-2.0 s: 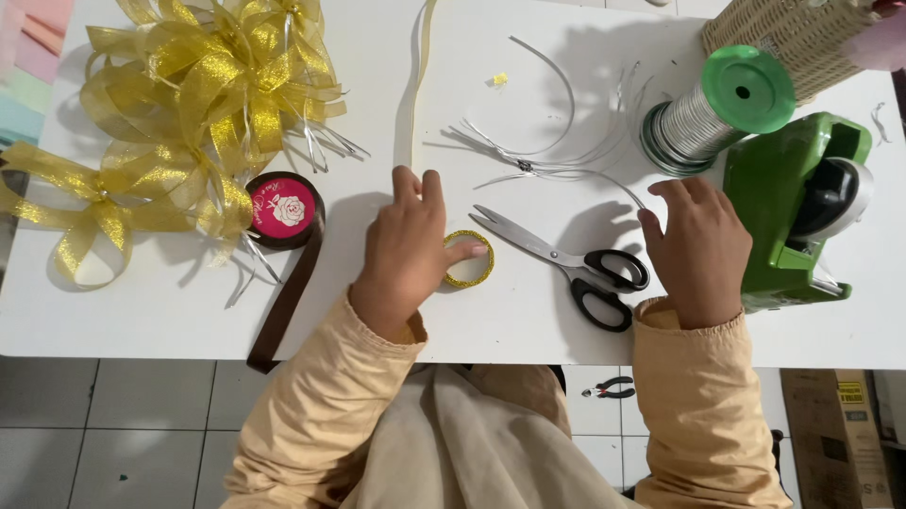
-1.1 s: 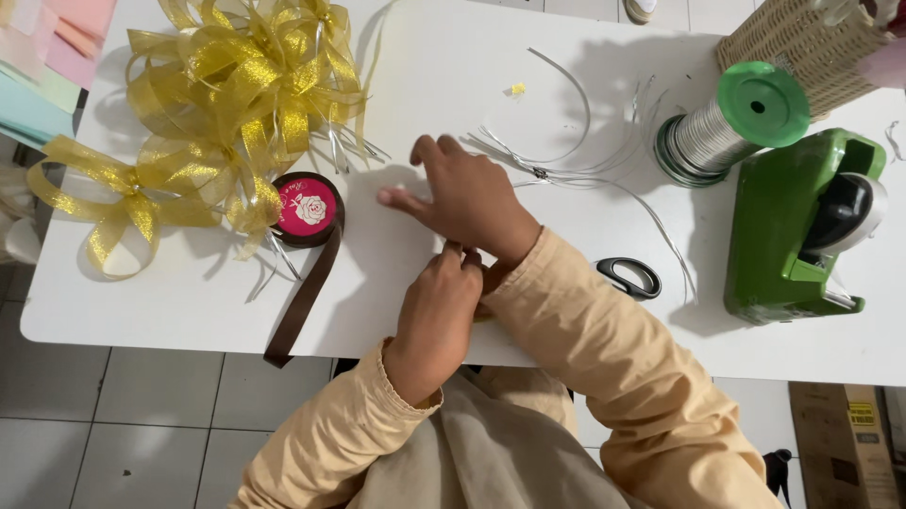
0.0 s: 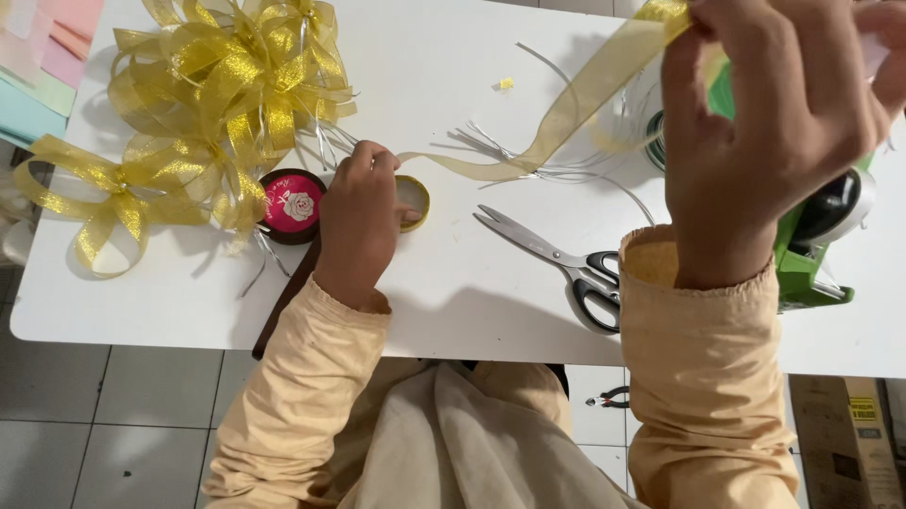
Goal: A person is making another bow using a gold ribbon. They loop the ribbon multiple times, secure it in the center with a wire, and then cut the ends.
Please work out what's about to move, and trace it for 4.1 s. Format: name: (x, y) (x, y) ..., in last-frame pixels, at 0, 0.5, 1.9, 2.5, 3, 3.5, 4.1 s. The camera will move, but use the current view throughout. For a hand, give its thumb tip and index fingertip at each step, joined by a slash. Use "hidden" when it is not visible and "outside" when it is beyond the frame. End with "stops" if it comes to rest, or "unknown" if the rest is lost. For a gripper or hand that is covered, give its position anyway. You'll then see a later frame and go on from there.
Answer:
gold ribbon strip: (580, 99) (565, 82) (537, 76) (544, 83) (534, 95) (544, 99) (522, 97)
gold ribbon roll: (405, 202) (390, 177) stops
left hand: (406, 216)/(393, 173) (527, 102)/(534, 65) (516, 142)/(508, 71) (534, 164)/(520, 76) (501, 121)/(497, 73) (531, 156)/(519, 85) (486, 110)/(490, 64)
right hand: outside/(693, 16) (594, 80)/(600, 84) (527, 130)/(532, 114) (534, 103)/(540, 114) (524, 108)/(538, 111) (519, 120)/(537, 123) (505, 125)/(527, 124)

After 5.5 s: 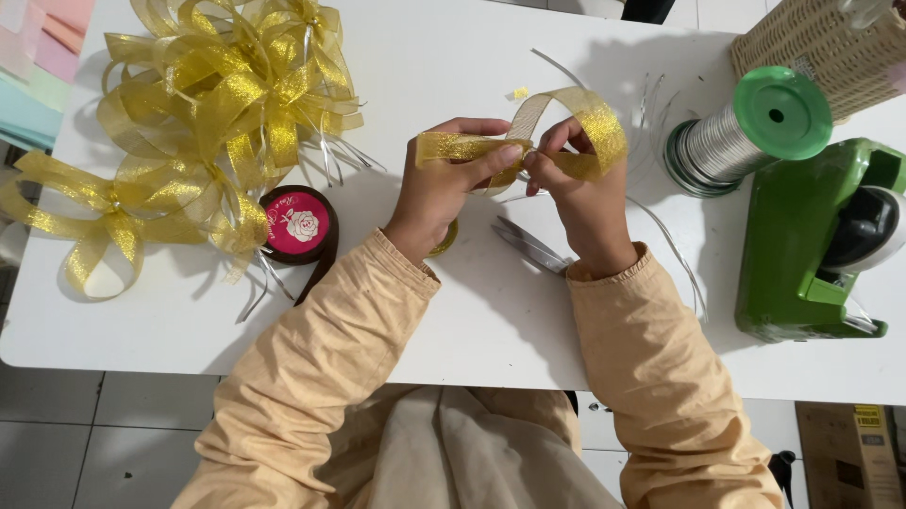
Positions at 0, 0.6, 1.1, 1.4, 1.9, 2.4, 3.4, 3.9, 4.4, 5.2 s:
gold ribbon strip: (545, 139) (549, 136) (562, 137) (593, 115) (577, 111) (533, 109) (550, 106) (589, 133) (602, 121) (555, 151)
left hand: (523, 153)/(508, 127) (532, 161)/(511, 141) (529, 160)/(520, 154) (533, 165)/(527, 156) (513, 147)/(505, 129) (511, 135)/(509, 126) (501, 120)/(497, 127) (503, 140)/(517, 131) (510, 168)/(506, 145) (475, 167)/(501, 175)
right hand: (524, 152)/(547, 152) (639, 104)/(604, 123) (634, 121)/(633, 152) (699, 113)/(684, 126) (715, 100)/(688, 93) (533, 153)/(548, 148) (545, 137)/(560, 124) (628, 127)/(609, 123) (735, 94)/(695, 130) (586, 134)/(625, 146)

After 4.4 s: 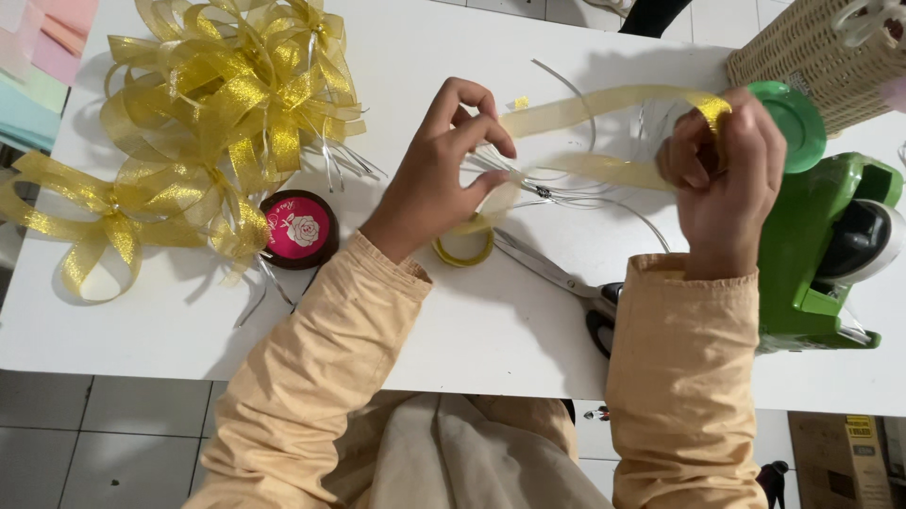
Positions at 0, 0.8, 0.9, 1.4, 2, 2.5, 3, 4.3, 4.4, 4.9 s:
gold ribbon strip: (602, 134) (555, 163) (561, 155) (565, 101) (560, 134) (535, 136) (530, 134) (545, 139) stops
left hand: (510, 179)/(507, 156) (475, 177)/(502, 186) (464, 169)/(500, 175) (430, 132)/(490, 99) (553, 202)/(542, 120) (520, 158)/(516, 109) (516, 155)/(507, 107) (520, 150)/(517, 148) (517, 148)/(513, 145) (519, 154)/(506, 130)
right hand: (731, 111)/(692, 145) (586, 146)/(623, 159) (617, 135)/(630, 145) (613, 183)/(618, 176) (562, 151)/(567, 139) (546, 142)/(553, 143) (554, 141)/(558, 140) (527, 155)/(538, 137) (527, 156)/(537, 138) (535, 161)/(546, 147)

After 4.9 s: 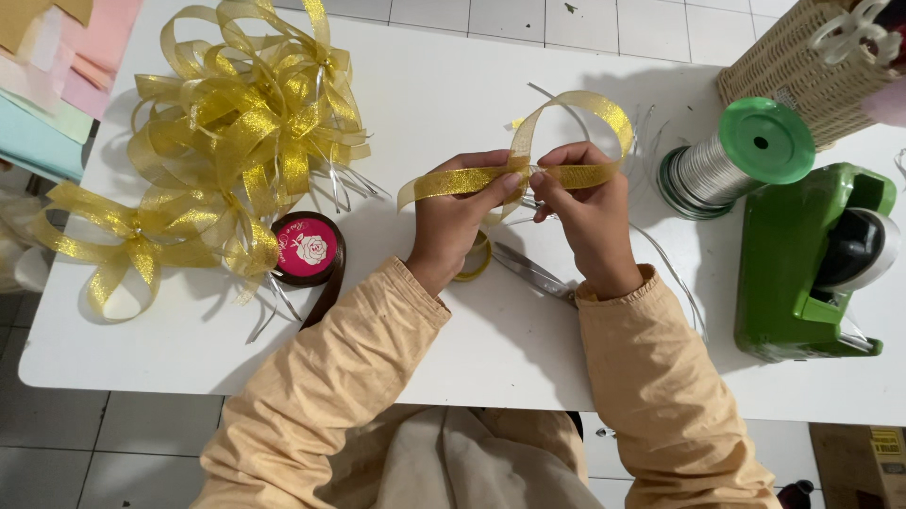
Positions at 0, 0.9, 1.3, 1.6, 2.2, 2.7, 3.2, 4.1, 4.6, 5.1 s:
left hand: (516, 174)/(504, 151) (515, 175)/(508, 156) (521, 179)/(506, 157) (522, 179)/(506, 161) (521, 180)/(507, 165) (525, 181)/(509, 162) (520, 181)/(502, 160) (528, 183)/(517, 165) (524, 183)/(515, 161) (530, 186)/(511, 143)
right hand: (532, 179)/(543, 166) (521, 178)/(535, 168) (520, 180)/(534, 169) (521, 181)/(536, 168) (519, 180)/(534, 165) (519, 181)/(534, 164) (522, 177)/(541, 165) (533, 178)/(556, 152) stops

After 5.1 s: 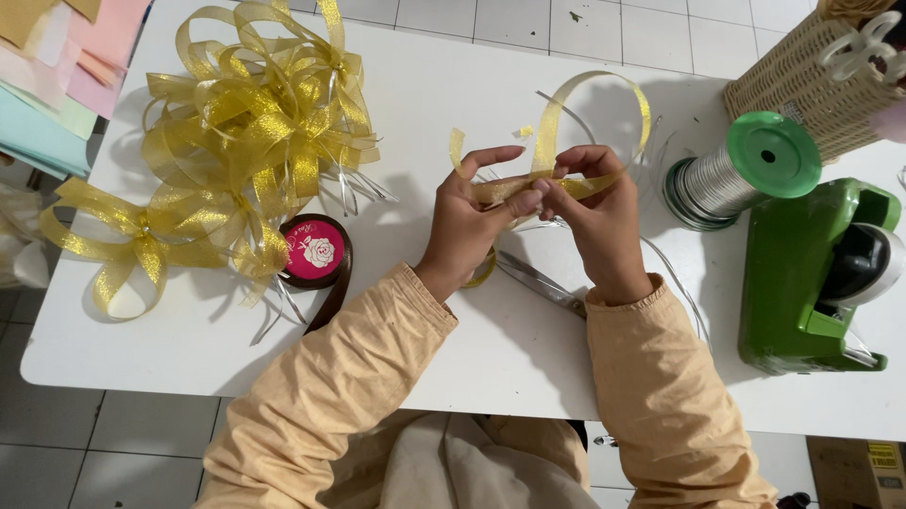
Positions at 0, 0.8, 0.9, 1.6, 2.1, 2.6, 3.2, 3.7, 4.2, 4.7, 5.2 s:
gold ribbon strip: (559, 158) (556, 155) (556, 159) (568, 164) (561, 165) (551, 169) (571, 190) (594, 181) (597, 171) (521, 162) (520, 161)
left hand: (541, 194)/(522, 150) (530, 187)/(510, 152) (523, 178)/(506, 154) (547, 194)/(547, 175) (550, 181)/(536, 193) (528, 181)/(521, 173) (530, 193)/(532, 189) (540, 204)/(538, 205) (540, 198)/(531, 185) (529, 187)/(523, 173) (525, 189)/(517, 178)
right hand: (540, 181)/(562, 160) (533, 186)/(554, 173) (539, 185)/(562, 173) (534, 184)/(566, 172) (531, 188)/(563, 172) (608, 160)/(592, 160) (647, 155)/(641, 173) (690, 165)/(693, 175) (708, 170)/(698, 181) (544, 185)/(550, 189) (540, 191)/(551, 188)

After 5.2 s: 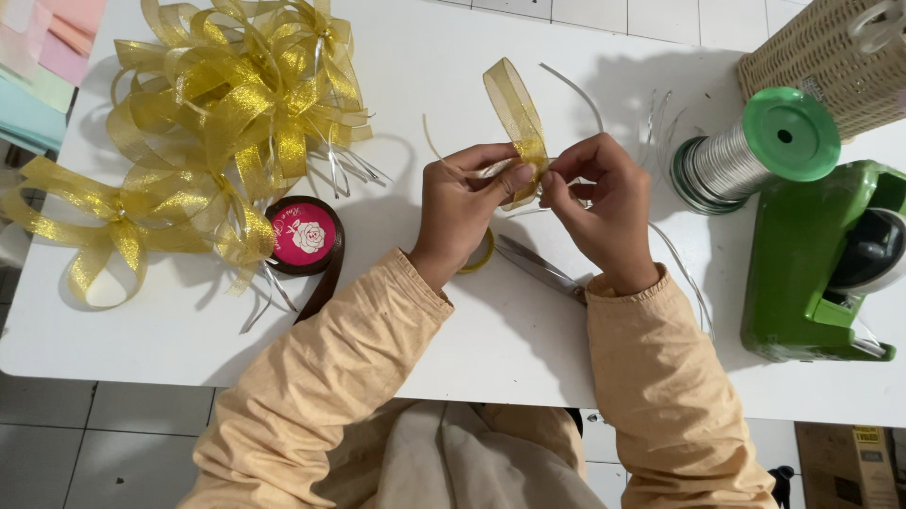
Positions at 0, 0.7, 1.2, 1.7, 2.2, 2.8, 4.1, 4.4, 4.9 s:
gold ribbon strip: (524, 139) (532, 147) (526, 153) (541, 152) (537, 153) (538, 148) (525, 144) stops
left hand: (528, 170)/(519, 157) (550, 163)/(539, 174) (548, 159)/(525, 184) (531, 157)/(519, 150) (544, 177)/(516, 149) (540, 175)/(523, 147) (541, 160)/(541, 170) stops
right hand: (544, 172)/(556, 169) (546, 172)/(557, 170) (537, 175)/(549, 167) (556, 161)/(580, 159) (553, 168)/(580, 161) (549, 163)/(582, 158) (545, 166)/(567, 152) stops

